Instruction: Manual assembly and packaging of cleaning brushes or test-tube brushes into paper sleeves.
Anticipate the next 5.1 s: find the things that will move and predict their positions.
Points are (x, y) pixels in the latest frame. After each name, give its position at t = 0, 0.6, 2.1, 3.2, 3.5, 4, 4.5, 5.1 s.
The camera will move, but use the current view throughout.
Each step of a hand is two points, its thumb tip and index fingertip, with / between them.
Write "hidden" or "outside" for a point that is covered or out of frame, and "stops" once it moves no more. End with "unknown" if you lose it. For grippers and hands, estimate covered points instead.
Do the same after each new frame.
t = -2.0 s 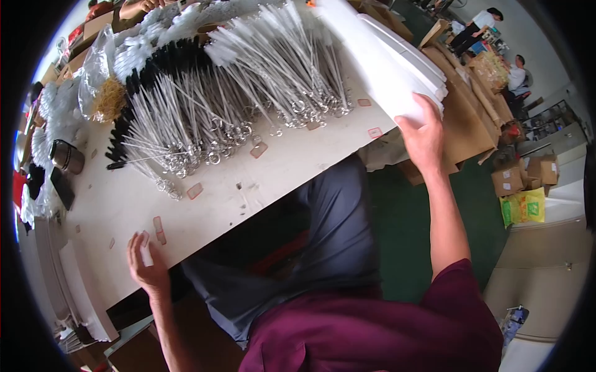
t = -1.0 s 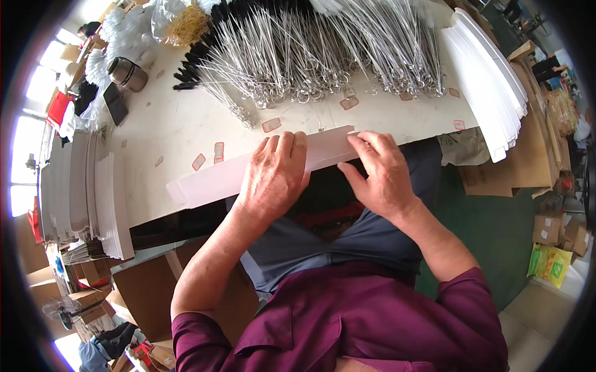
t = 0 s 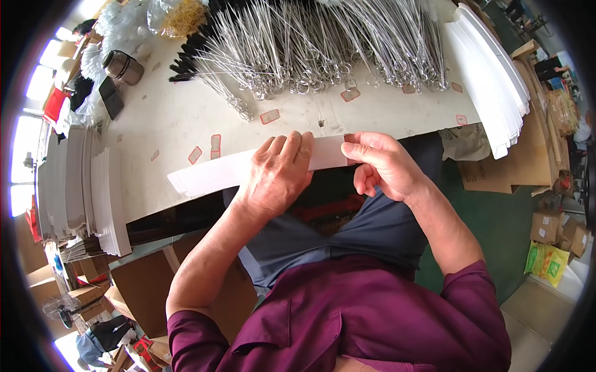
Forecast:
long white paper sleeve box: (261, 163) (269, 170) (278, 145) (290, 154) (294, 161) (276, 215) (292, 211) (296, 214)
left hand: (305, 170)/(308, 135) (309, 179)/(312, 143) (287, 162)/(274, 125) (270, 184)/(242, 146) (242, 193)/(225, 165) (305, 215)/(287, 190) (314, 219)/(290, 191) (316, 216)/(294, 186)
right hand: (349, 143)/(337, 151) (330, 170)/(323, 133) (333, 147)/(319, 116) (335, 160)/(333, 118) (353, 154)/(350, 117) (321, 192)/(312, 163) (317, 198)/(317, 189) (308, 213)/(322, 215)

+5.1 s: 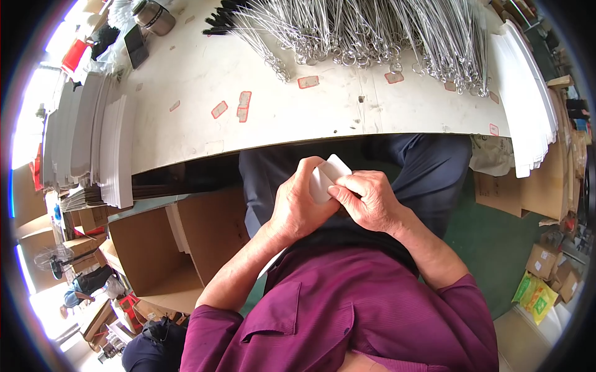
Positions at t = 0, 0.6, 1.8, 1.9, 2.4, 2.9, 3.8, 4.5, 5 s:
left hand: (336, 195)/(320, 159) (340, 192)/(329, 169) (337, 198)/(320, 172) (337, 199)/(320, 172) (336, 200)/(320, 172) (334, 201)/(321, 173) (334, 202)/(322, 173) (335, 204)/(323, 176) (331, 197)/(316, 169)
right hand: (331, 189)/(345, 194) (335, 188)/(339, 165) (334, 171)/(338, 178) (337, 168)/(341, 176) (334, 173)/(339, 177) (335, 171)/(339, 179) (339, 172)/(341, 178) (335, 175)/(343, 183) (323, 193)/(326, 165)

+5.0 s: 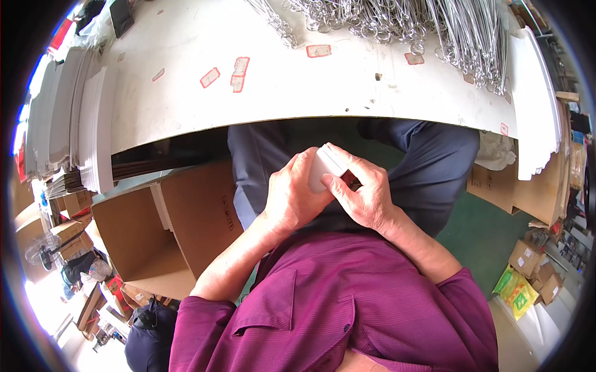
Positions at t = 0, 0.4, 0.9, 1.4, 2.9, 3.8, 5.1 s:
long white paper sleeve box: (319, 175) (312, 177) (282, 181) (160, 102) (164, 78) stops
bunch of black-bristled wire brushes: hidden hidden hidden hidden hidden outside (505, 95)
left hand: (332, 179)/(317, 148) (328, 178)/(314, 150) (298, 200)/(274, 162) (184, 88)/(161, 101) outside (345, 111)/(315, 121) (469, 50)/(462, 41)
right hand: (325, 176)/(330, 144) (323, 179)/(323, 147) (356, 119)/(353, 93) (377, 88)/(376, 80) outside outside (501, 96)/(489, 89)

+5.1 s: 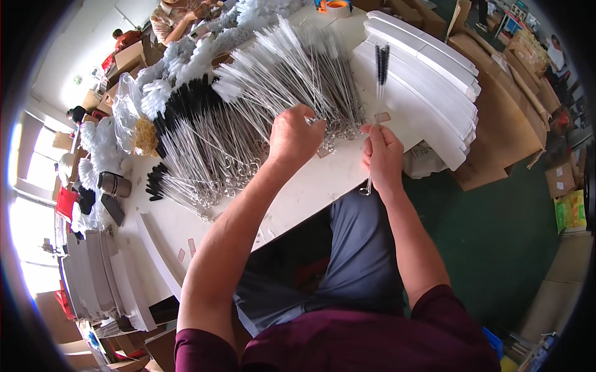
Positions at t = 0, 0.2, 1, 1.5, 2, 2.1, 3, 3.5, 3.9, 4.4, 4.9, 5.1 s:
bunch of black-bristled wire brushes: (377, 119) (376, 118) (340, 89) (335, 88) (193, 173) (205, 189) (246, 228) (241, 232) (265, 228) (260, 234) (256, 242) (250, 254)
bunch of white-bristled wire brushes: hidden hidden (255, 67) (179, 112) (221, 235) (231, 224) (242, 230) (238, 233) (263, 231) (258, 237) (255, 246) (249, 258)
left hand: (317, 122)/(310, 119) (317, 121)/(312, 120) (221, 86)/(226, 90) (102, 120)/(113, 121) (111, 170)/(121, 181) (134, 172)/(139, 183) (166, 186)/(167, 194) (163, 200)/(165, 208) (188, 223)/(185, 218) (167, 242)/(154, 248) (155, 254)/(165, 259) (142, 258)/(160, 247)
right hand: (373, 126)/(361, 131) (372, 127)/(361, 132) (333, 81)/(325, 91) (330, 83)/(319, 92) (219, 186)/(219, 202) (227, 209)/(228, 227) (257, 237)/(257, 248) (253, 245)/(256, 252) (278, 245)/(278, 249) (279, 248)/(278, 252) (278, 256)/(275, 255) (274, 265)/(270, 263)

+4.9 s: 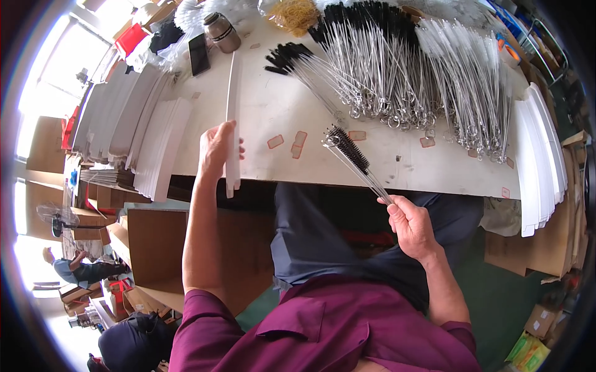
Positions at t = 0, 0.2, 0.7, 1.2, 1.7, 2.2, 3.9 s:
long white paper sleeve box: (232, 126) (230, 127) (240, 130) (226, 134) (270, 149) (327, 155) (336, 226)
bunch of black-bristled wire brushes: (372, 180) (360, 187) (340, 210) (338, 208) (335, 201) hidden hidden
bunch of white-bristled wire brushes: (369, 183) (355, 190) (335, 213) (335, 211) (334, 204) hidden hidden
left hand: (232, 122)/(235, 135) (219, 116)/(244, 119) (245, 116)/(252, 106) (238, 126)/(251, 113) (269, 143)/(283, 139) (330, 200)/(327, 192) (358, 232)/(352, 204)
right hand: (389, 206)/(381, 203) (381, 213)/(373, 208) (364, 227)/(356, 227) (364, 223)/(362, 231) (344, 213)/(346, 196) (360, 210)/(374, 192) (371, 211)/(377, 189)

